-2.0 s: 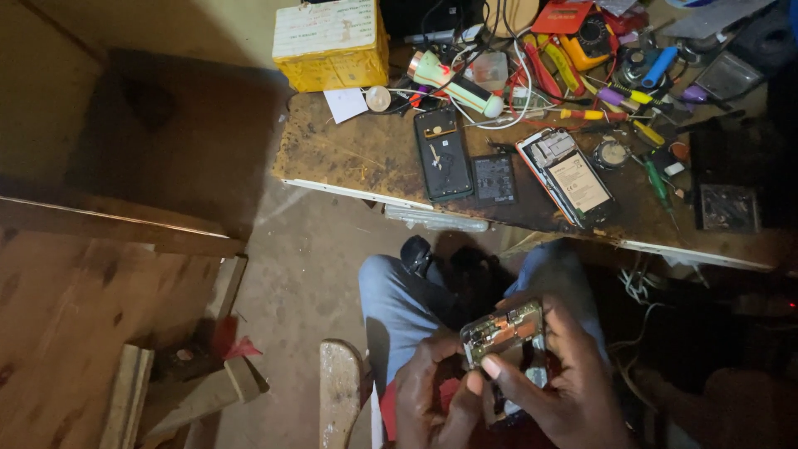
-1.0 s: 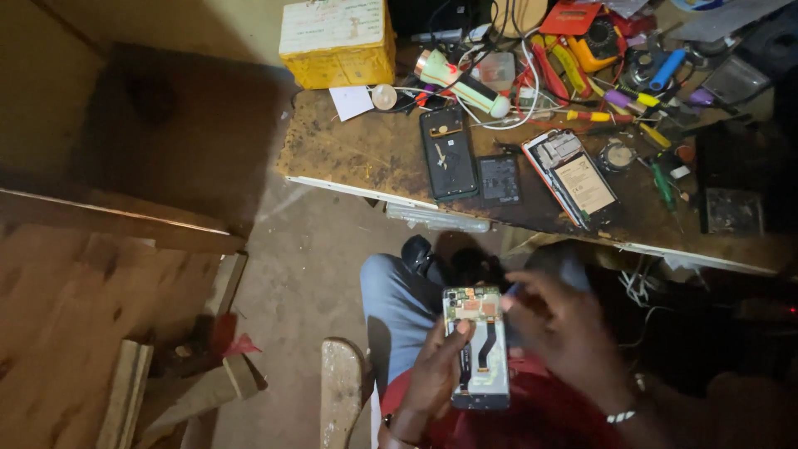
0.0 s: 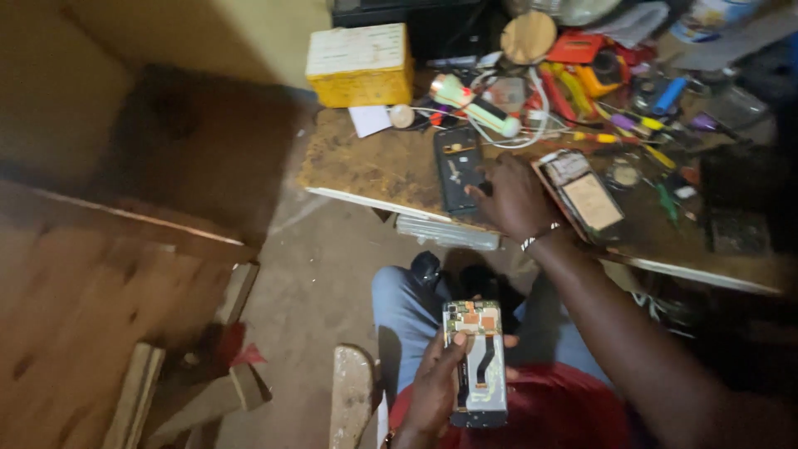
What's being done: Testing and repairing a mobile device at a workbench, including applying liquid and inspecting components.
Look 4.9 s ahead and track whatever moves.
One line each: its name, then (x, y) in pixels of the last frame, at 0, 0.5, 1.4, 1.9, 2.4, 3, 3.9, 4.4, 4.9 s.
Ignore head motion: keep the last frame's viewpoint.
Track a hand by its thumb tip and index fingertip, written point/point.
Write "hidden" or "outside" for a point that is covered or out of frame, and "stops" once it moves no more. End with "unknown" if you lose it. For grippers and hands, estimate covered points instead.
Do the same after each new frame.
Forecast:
opened smartphone with exposed circuit board: (475, 362) (456, 353) (477, 373) (476, 374) (460, 369) (465, 369) (471, 372) (472, 386) (467, 378)
small black plastic circuit board cover: hidden hidden (486, 300) (493, 278) (500, 258) (496, 283) (490, 325) (471, 324) (453, 323)
left hand: (466, 333)/(485, 319) (444, 325)/(468, 311) (463, 342)/(480, 316) (461, 342)/(473, 317) (446, 337)/(468, 316) (449, 339)/(464, 311) (454, 341)/(469, 315) (444, 344)/(459, 356) (428, 330)/(429, 373)
right hand: (469, 194)/(475, 177) (464, 176)/(474, 180) (471, 314)/(460, 299) (463, 323)/(460, 315) (488, 266)/(484, 254) (456, 308)/(436, 303) (454, 329)/(448, 314) (442, 324)/(447, 330) (472, 315)/(476, 331)

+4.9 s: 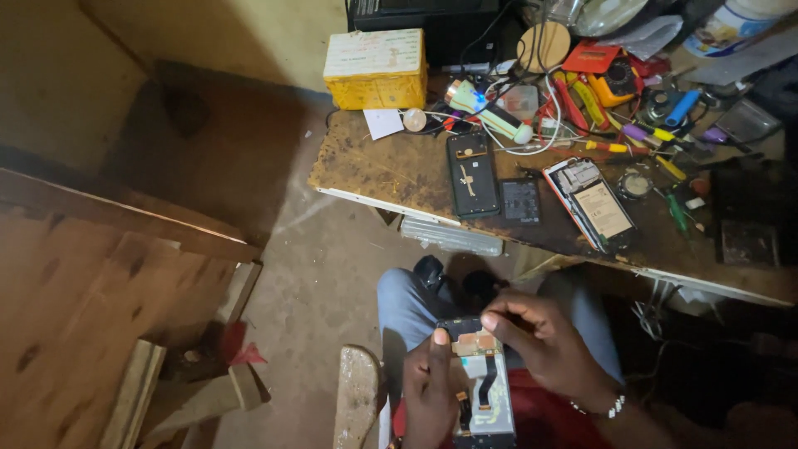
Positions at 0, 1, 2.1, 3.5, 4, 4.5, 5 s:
opened smartphone with exposed circuit board: (479, 382) (469, 368) (417, 222) (433, 187) stops
flat black phone battery: (520, 200) (520, 200) (540, 262) (332, 395) outside outside (304, 432)
small black plastic circuit board cover: (464, 326) (454, 310) hidden hidden hidden hidden hidden
left hand: (439, 332)/(439, 375) (424, 325)/(460, 301) (417, 212)/(386, 185) (340, 373)/(334, 392) (224, 403)/(164, 391) (321, 367)/(289, 334) (352, 365)/(307, 348)
right hand: (484, 318)/(487, 335) (514, 216)/(545, 181) (531, 285)/(531, 262) (377, 417)/(385, 387) (423, 384)/(427, 382) (449, 381)/(447, 378) (455, 375)/(452, 373)

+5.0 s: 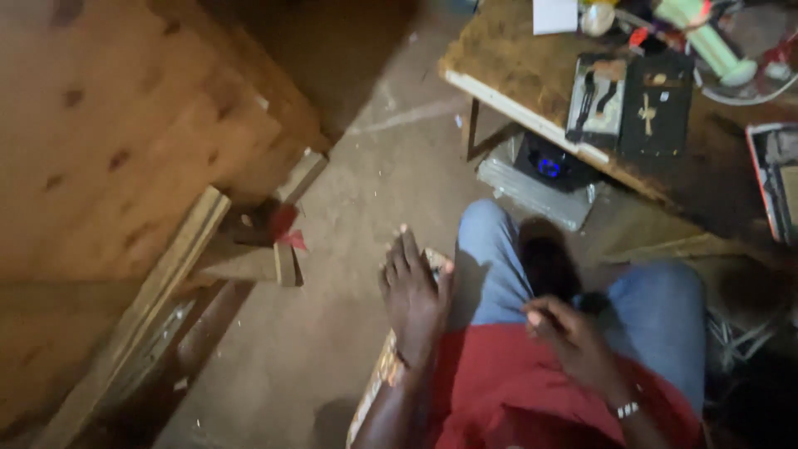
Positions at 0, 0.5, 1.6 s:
left hand: (445, 258)/(398, 227) (413, 299)/(404, 305) (490, 262)/(455, 207)
right hand: (534, 310)/(524, 308) (560, 305)/(547, 304) (568, 325)/(556, 320)

